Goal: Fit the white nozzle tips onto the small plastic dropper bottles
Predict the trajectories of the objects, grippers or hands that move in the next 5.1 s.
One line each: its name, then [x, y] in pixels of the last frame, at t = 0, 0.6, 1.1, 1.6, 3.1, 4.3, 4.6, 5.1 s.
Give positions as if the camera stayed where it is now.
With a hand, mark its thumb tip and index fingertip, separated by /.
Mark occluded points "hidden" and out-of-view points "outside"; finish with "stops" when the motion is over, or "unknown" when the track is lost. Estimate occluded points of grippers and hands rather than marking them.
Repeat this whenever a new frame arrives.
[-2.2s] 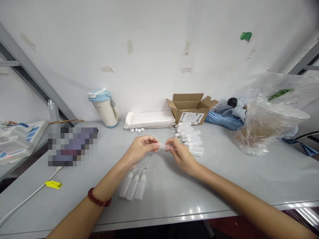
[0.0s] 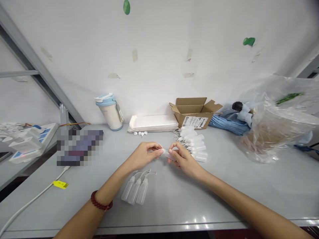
small translucent dropper bottle: [168, 154] [168, 152] [169, 151] [168, 151] [172, 152] [190, 133] [191, 132] [194, 130]
left hand: [164, 151]/[165, 154] [165, 149]/[161, 157] [165, 149]/[162, 159] [165, 148]/[160, 160] [167, 153]/[164, 158] [136, 138]/[140, 136] [135, 139]/[138, 138] [134, 140]/[136, 138]
right hand: [169, 149]/[171, 152] [170, 151]/[167, 150] [171, 150]/[167, 148] [172, 147]/[168, 148] [171, 148]/[171, 156] [190, 134]/[188, 130] [192, 133]/[190, 130] [196, 131]/[193, 130]

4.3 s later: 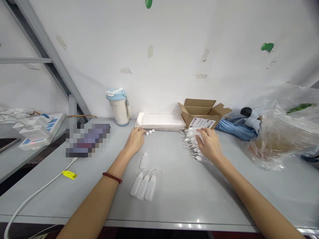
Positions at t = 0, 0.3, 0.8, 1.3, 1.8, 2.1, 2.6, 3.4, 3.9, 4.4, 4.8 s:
small translucent dropper bottle: [144, 161] [144, 161] [144, 161] [144, 161] [144, 161] [144, 161] [143, 162] [163, 150] stops
white nozzle tip cap: hidden [142, 135] [140, 136] [139, 136] [144, 133] [148, 132] [150, 132] [157, 141] [162, 143] [164, 145] [164, 147]
left hand: [142, 135]/[146, 133] [141, 136]/[144, 135] [140, 136]/[142, 135] [139, 136]/[141, 135] [147, 134]/[147, 130] [151, 133]/[150, 132] [154, 131]/[150, 131] [161, 138]/[158, 140] [165, 139]/[164, 143] [167, 141]/[165, 146] [167, 142]/[163, 148]
right hand: [198, 135]/[195, 131] [199, 134]/[197, 132] [203, 133]/[200, 131] [202, 133]/[198, 133] [200, 132]/[198, 129] [181, 147]/[177, 142] [150, 163]/[145, 160] [165, 158]/[159, 156] stops

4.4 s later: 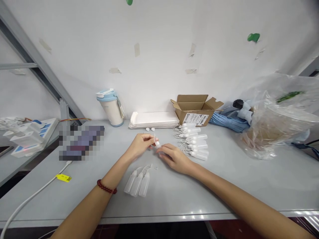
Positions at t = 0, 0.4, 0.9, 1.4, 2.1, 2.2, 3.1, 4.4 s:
small translucent dropper bottle: [159, 147] [160, 148] [163, 147] [164, 145] stops
left hand: [160, 138]/[159, 143] [160, 139]/[157, 145] [161, 142]/[158, 149] [160, 142]/[160, 144] [161, 142]/[158, 148] [161, 142]/[157, 150] [163, 143]/[162, 147] [163, 145]/[162, 148]
right hand: [161, 155]/[156, 154] [162, 155]/[156, 154] [169, 154]/[161, 153] [169, 149]/[170, 151] [171, 148]/[172, 150] [171, 148]/[171, 151] [170, 146]/[171, 148] [170, 146]/[172, 147]

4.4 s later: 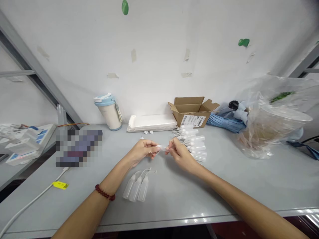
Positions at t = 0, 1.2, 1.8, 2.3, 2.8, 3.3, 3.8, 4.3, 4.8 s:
small translucent dropper bottle: [164, 148] [165, 148] [165, 147] [165, 146] [166, 147] [166, 146] [168, 140] [193, 126] [191, 127]
white nozzle tip cap: [159, 147] [160, 147] [159, 146] [159, 145] [160, 147] [160, 146] [163, 139] hidden hidden
left hand: [162, 148]/[160, 151] [162, 146]/[160, 152] [161, 143]/[157, 152] [161, 142]/[160, 150] [163, 147]/[161, 150] [162, 143]/[161, 153] [156, 138]/[156, 144] [142, 139]/[141, 135] [142, 140]/[143, 137]
right hand: [168, 148]/[170, 149] [168, 148]/[170, 149] [167, 148]/[167, 143] [167, 147]/[165, 148] [168, 146]/[166, 150] [168, 146]/[164, 146] [173, 139]/[170, 141] [192, 126]/[189, 124] [194, 127]/[188, 126]

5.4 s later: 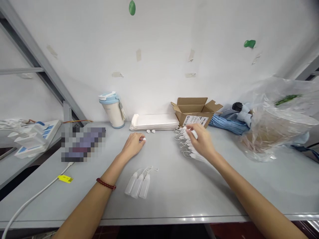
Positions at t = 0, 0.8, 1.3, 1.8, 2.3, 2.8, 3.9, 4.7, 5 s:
small translucent dropper bottle: [145, 186] [152, 187] [167, 158] [168, 148] [166, 150] [167, 148] stops
white nozzle tip cap: [144, 139] [149, 142] [152, 140] [157, 145] [160, 146] stops
left hand: [144, 140]/[145, 139] [149, 143]/[149, 143] [154, 141]/[153, 141] [160, 143]/[158, 145] [162, 145]/[162, 148] [163, 146]/[163, 146] [163, 140]/[162, 148] [163, 139]/[160, 150] [164, 143]/[160, 151]
right hand: [187, 132]/[184, 130] [153, 200]/[147, 187] [169, 162]/[161, 160] [169, 153]/[165, 153] [169, 153]/[167, 155] [169, 147]/[169, 146] stops

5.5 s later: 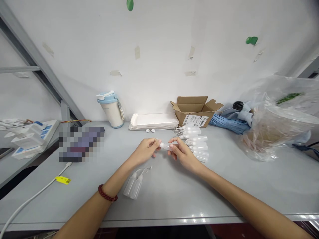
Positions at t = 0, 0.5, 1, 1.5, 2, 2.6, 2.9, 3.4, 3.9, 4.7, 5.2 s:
small translucent dropper bottle: [167, 146] [168, 148] [168, 146] [168, 146] [169, 147] [193, 124] [197, 124] [195, 130] stops
small translucent dropper bottle: [136, 187] [136, 187] [136, 187] [136, 187] [136, 187] [136, 187] [136, 187] [136, 187] [136, 187] [137, 186] [151, 172]
white nozzle tip cap: [162, 145] [162, 147] [163, 146] [162, 145] [163, 146] [187, 121] [190, 124] hidden hidden hidden hidden
white nozzle tip cap: [147, 131] [147, 131] [147, 131] [147, 131] [147, 131] [147, 131] [149, 132] [149, 131] [150, 132] [149, 138] [148, 135]
left hand: [164, 141]/[162, 149] [165, 144]/[162, 152] [165, 141]/[164, 153] [165, 143]/[162, 152] [165, 147]/[164, 151] [147, 137]/[149, 131] [148, 138]/[151, 132] [147, 138]/[153, 133] [147, 138]/[154, 133] [152, 139]/[150, 137] [151, 134]/[149, 135]
right hand: [170, 144]/[169, 145] [172, 142]/[172, 146] [172, 141]/[173, 146] [170, 146]/[167, 147] [171, 143]/[178, 151] [195, 124]/[192, 120] [198, 125]/[195, 122] [199, 132]/[196, 131] [200, 133]/[197, 132] [141, 215]/[133, 189] [152, 185]/[147, 180]

